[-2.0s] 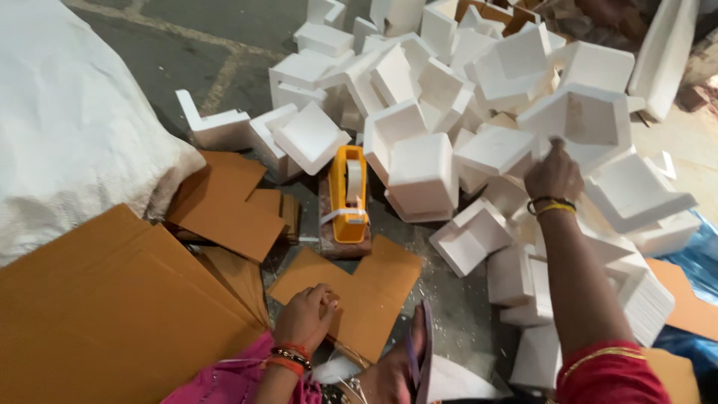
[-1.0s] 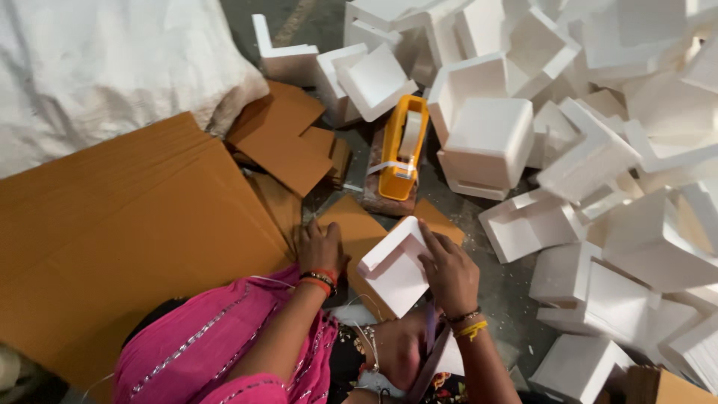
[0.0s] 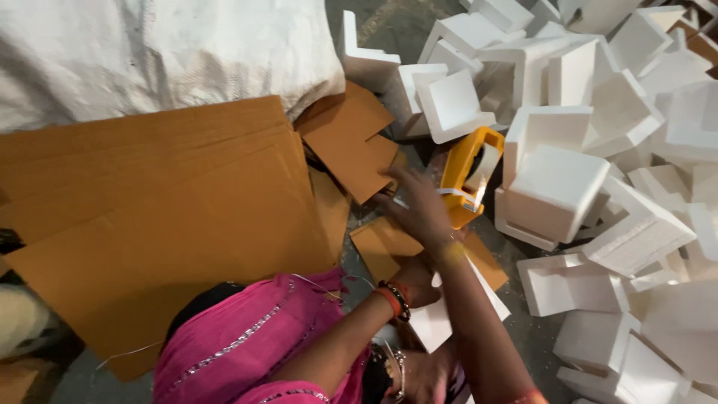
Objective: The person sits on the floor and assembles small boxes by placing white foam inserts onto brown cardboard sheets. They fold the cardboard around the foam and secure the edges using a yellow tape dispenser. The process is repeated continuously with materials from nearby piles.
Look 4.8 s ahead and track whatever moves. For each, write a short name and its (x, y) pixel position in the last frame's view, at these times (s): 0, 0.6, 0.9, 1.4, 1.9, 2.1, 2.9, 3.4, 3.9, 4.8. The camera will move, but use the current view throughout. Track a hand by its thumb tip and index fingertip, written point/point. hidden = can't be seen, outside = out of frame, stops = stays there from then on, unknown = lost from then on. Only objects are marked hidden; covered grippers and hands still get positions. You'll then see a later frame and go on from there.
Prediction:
white foam corner insert: (451, 303) (452, 309) (451, 275) (432, 271) (446, 297) (440, 291) (417, 269) (425, 251) (430, 244) (437, 256)
notched brown cardboard liner: (350, 146) (369, 147) (445, 293) (474, 325) (446, 322) (445, 316) (419, 314) (425, 290) (428, 276) (444, 299)
notched brown cardboard outer sheet: (404, 256) (404, 256) (404, 256) (404, 256) (404, 256) (404, 256) (413, 302) (415, 282) (421, 270) (431, 241)
left hand: (438, 284)/(450, 242) (442, 283)/(449, 252) (433, 279)/(439, 251) (426, 276)/(433, 248) (437, 285)/(446, 255) (425, 287)/(441, 246) (423, 273)/(420, 232) (423, 252)/(425, 234) (406, 249)/(431, 228) (391, 265)/(405, 246)
right hand: (387, 207)/(391, 179) (395, 228)/(408, 174) (485, 341)/(470, 298) (456, 360)/(445, 329) (427, 348)/(420, 314) (404, 355)/(408, 313) (447, 263)/(440, 263) (469, 235)/(465, 255) (436, 258)/(449, 245) (461, 310)/(476, 289)

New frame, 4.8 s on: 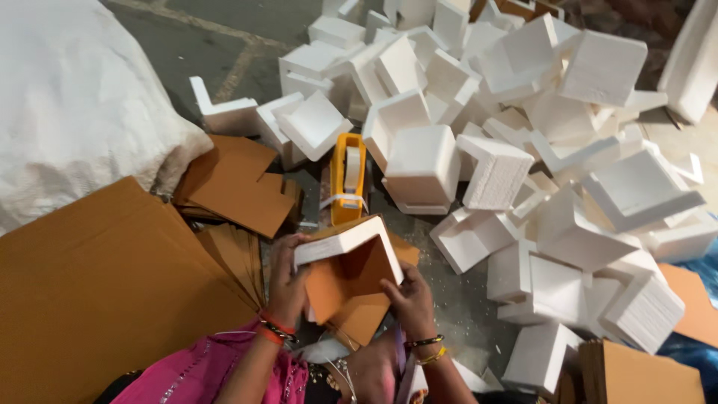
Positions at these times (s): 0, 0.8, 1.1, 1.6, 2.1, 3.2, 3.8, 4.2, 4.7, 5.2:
white foam corner insert: (350, 245) (347, 238) (348, 233) (365, 257) (352, 247) (356, 240) (361, 257) (392, 332) (337, 267) (349, 260)
notched brown cardboard outer sheet: (340, 235) (344, 261) (344, 258) (357, 275) (338, 229) (347, 266) (353, 278) (393, 299) (364, 296) (364, 269)
left hand: (305, 269)/(309, 248) (344, 242)/(351, 222) (344, 242)/(350, 220) (348, 258)/(363, 243) (331, 263)/(331, 246) (351, 243)/(352, 229) (350, 267)/(357, 247) (374, 328)/(385, 311) (360, 279)/(346, 244) (344, 234)/(347, 227)
right hand: (383, 283)/(392, 260) (364, 209)/(374, 227) (357, 250)/(371, 253) (373, 238)/(374, 238) (386, 274)/(384, 257) (368, 258)/(375, 268) (370, 240)/(369, 238) (428, 279)/(413, 268) (394, 246)/(398, 223) (372, 230)/(376, 230)

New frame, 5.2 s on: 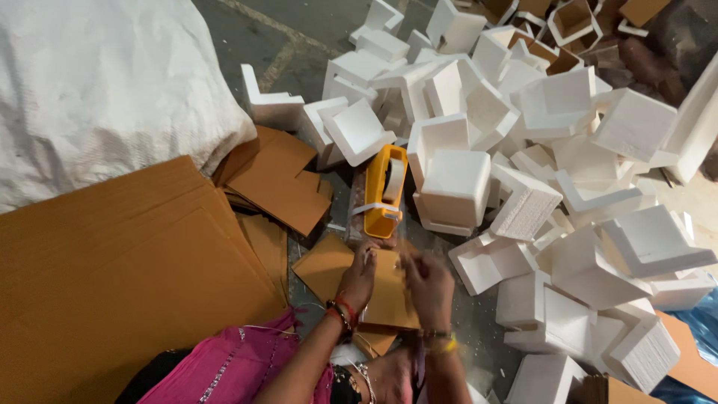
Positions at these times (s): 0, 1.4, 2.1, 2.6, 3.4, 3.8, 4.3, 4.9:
white foam corner insert: (374, 281) (450, 380) hidden hidden hidden hidden hidden hidden
notched brown cardboard outer sheet: (388, 292) outside hidden hidden hidden hidden hidden hidden
white foam corner insert: (523, 202) (523, 202) (515, 197) (599, 199) (383, 310) (390, 312) (395, 305) (402, 315)
left hand: (373, 253)/(374, 246) outside/(480, 352) (341, 296)/(332, 282) (338, 294)/(322, 266) (372, 286)/(352, 264) (377, 292)/(370, 269) (383, 291)/(381, 276) (382, 303)/(377, 294)
right hand: (405, 254)/(407, 254) (475, 371)/(445, 350) (493, 229)/(497, 212) (606, 239)/(625, 234) (416, 308)/(405, 283) (297, 226)/(297, 197) (295, 226)/(304, 193) (300, 246)/(306, 206)

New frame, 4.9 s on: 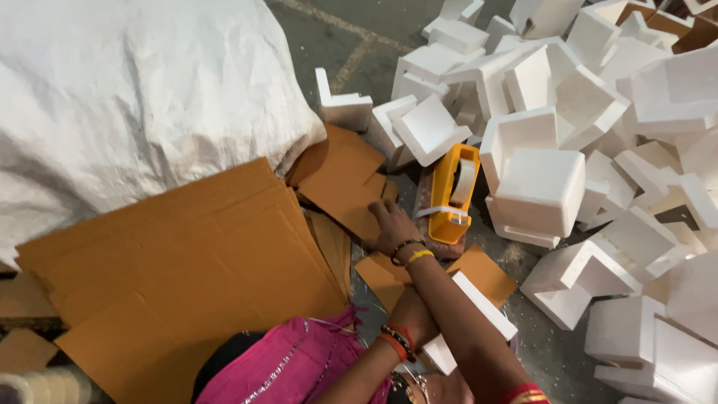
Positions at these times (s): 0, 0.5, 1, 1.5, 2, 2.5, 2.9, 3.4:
white foam corner insert: (469, 323) (454, 338) (479, 283) (463, 289) (476, 306) (457, 316) (431, 281) (420, 259)
notched brown cardboard liner: (346, 185) (414, 232) (462, 305) (445, 335) (456, 333) (436, 340) (413, 320) (411, 301)
notched brown cardboard outer sheet: (426, 292) (426, 292) (426, 292) (426, 292) (426, 292) (429, 294) (411, 308) (412, 293)
left hand: (447, 308)/(442, 298) (428, 317)/(432, 286) (441, 311)/(446, 285) (439, 293)/(443, 274) (437, 308)/(438, 269) (413, 319)/(416, 274) (425, 278)/(414, 246) (415, 262)/(408, 246)
right hand: (365, 246)/(371, 207) (462, 300)/(452, 250) (441, 356)/(444, 303) (455, 372)/(445, 349) (450, 365)/(447, 343) (488, 316)/(488, 302) (453, 268)/(439, 269) (449, 250)/(447, 267)

